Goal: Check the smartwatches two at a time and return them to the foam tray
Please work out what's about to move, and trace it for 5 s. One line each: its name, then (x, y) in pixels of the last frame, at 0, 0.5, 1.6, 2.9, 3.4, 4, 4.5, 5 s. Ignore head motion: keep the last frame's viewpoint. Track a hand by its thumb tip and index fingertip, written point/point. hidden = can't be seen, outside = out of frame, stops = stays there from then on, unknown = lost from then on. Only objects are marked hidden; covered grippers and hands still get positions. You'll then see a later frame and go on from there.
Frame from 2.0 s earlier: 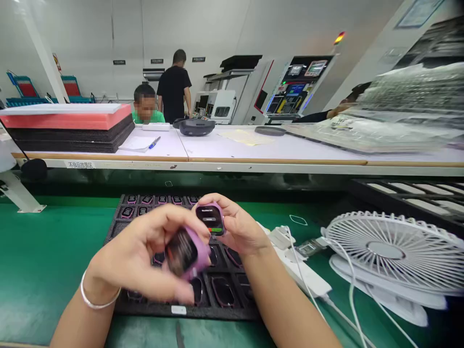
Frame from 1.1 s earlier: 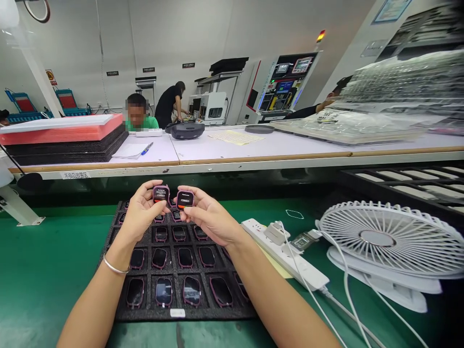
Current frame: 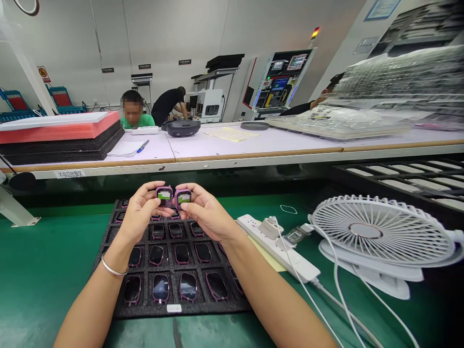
purple smartwatch: (165, 195) (156, 162) (161, 181) (161, 210) (158, 226) (150, 226) (123, 229) (123, 234)
purple smartwatch: (183, 198) (182, 161) (188, 181) (176, 210) (185, 218) (217, 231) (145, 228) (135, 232)
left hand: (163, 199)/(163, 184) (156, 162)/(157, 147) (176, 194)/(161, 160) (163, 213)/(161, 198) (154, 225)/(159, 204) (144, 221)/(150, 206) (131, 237)/(129, 217) (122, 240)/(125, 223)
right hand: (178, 206)/(177, 190) (183, 147)/(175, 147) (184, 192)/(180, 162) (174, 215)/(171, 198) (190, 199)/(176, 199) (237, 214)/(206, 216) (151, 234)/(145, 218) (138, 241)/(134, 226)

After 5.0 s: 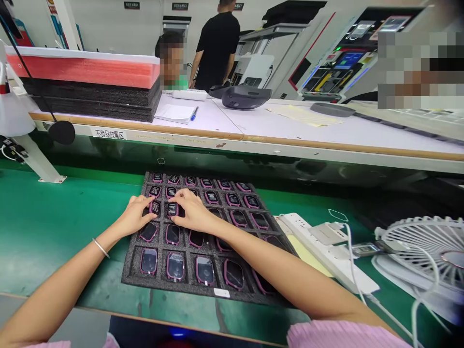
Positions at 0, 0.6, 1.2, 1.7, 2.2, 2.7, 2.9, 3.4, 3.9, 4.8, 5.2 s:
purple smartwatch: hidden hidden (201, 202) (199, 205) (204, 208) (201, 204) (201, 206) (200, 205) (201, 206) (205, 210) (206, 210)
purple smartwatch: (215, 214) (216, 215) (235, 212) (228, 212) (222, 170) (232, 206) (228, 208) (247, 168) (232, 211) (239, 215) (238, 215)
left hand: (155, 214)/(156, 197) (203, 212)/(195, 210) (210, 201)/(202, 198) (207, 209)/(203, 196) (209, 215)/(209, 201) (209, 210)/(206, 197) (208, 212)/(206, 196) (206, 211)/(204, 196) (208, 212)/(206, 198) (216, 214)/(210, 201) (216, 215)/(210, 200)
right hand: (172, 218)/(167, 202) (214, 211)/(219, 214) (224, 212)/(224, 209) (227, 213)/(215, 199) (217, 168)/(218, 160) (228, 206)/(222, 193) (227, 210)/(221, 195) (239, 166)/(243, 155) (234, 213)/(221, 197) (243, 218)/(226, 201) (242, 218)/(225, 201)

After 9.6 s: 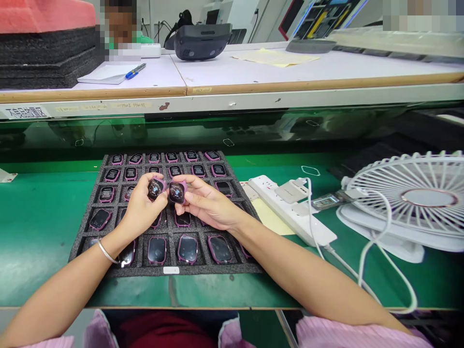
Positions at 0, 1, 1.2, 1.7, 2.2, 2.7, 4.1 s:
purple smartwatch: (156, 189) (156, 190) (156, 189) (157, 186) (162, 186) (163, 189) (168, 191)
left hand: (165, 192)/(162, 178) (167, 193)/(163, 178) (167, 192)/(164, 178) (164, 182)/(161, 175) (163, 190)/(163, 175) (164, 193)/(164, 179) (167, 187)/(169, 181)
right hand: (184, 196)/(174, 181) (186, 195)/(175, 181) (185, 195)/(174, 180) (184, 182)/(175, 174) (182, 195)/(177, 176) (181, 193)/(177, 178) (182, 188)/(178, 181)

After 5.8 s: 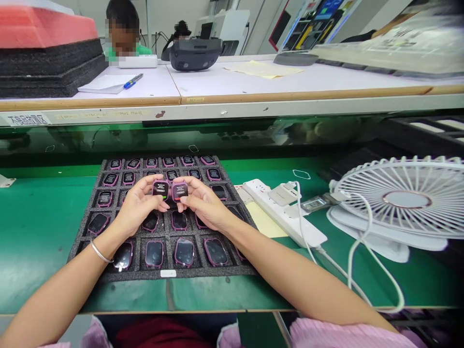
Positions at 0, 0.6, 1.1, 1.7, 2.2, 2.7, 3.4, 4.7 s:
purple smartwatch: (161, 190) (140, 325) (154, 180) (157, 191) (158, 192) (158, 192) (161, 188) (155, 153)
purple smartwatch: (180, 191) (205, 313) (193, 196) (183, 191) (182, 193) (182, 193) (181, 189) (189, 150)
right hand: (178, 200)/(174, 183) (207, 340)/(174, 276) (203, 222)/(185, 179) (180, 185)/(177, 180) (181, 188)/(176, 183) (180, 188)/(175, 183) (181, 197)/(176, 178) (186, 166)/(183, 134)

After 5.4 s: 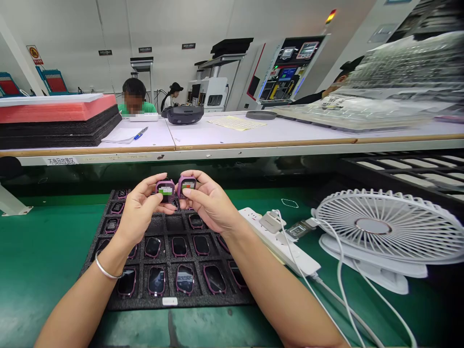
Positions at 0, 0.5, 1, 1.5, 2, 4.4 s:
purple smartwatch: (165, 190) (165, 190) (157, 146) (154, 93) (159, 178) (150, 211)
purple smartwatch: (187, 188) (186, 187) (181, 139) (187, 84) (184, 176) (210, 212)
left hand: (165, 194)/(166, 174) (163, 196)/(165, 175) (151, 148)/(157, 126) (166, 107)/(155, 62) (170, 189)/(160, 157) (140, 201)/(150, 194)
right hand: (182, 190)/(182, 176) (181, 195)/(182, 176) (185, 126)/(177, 126) (186, 105)/(181, 64) (183, 189)/(180, 160) (216, 205)/(201, 197)

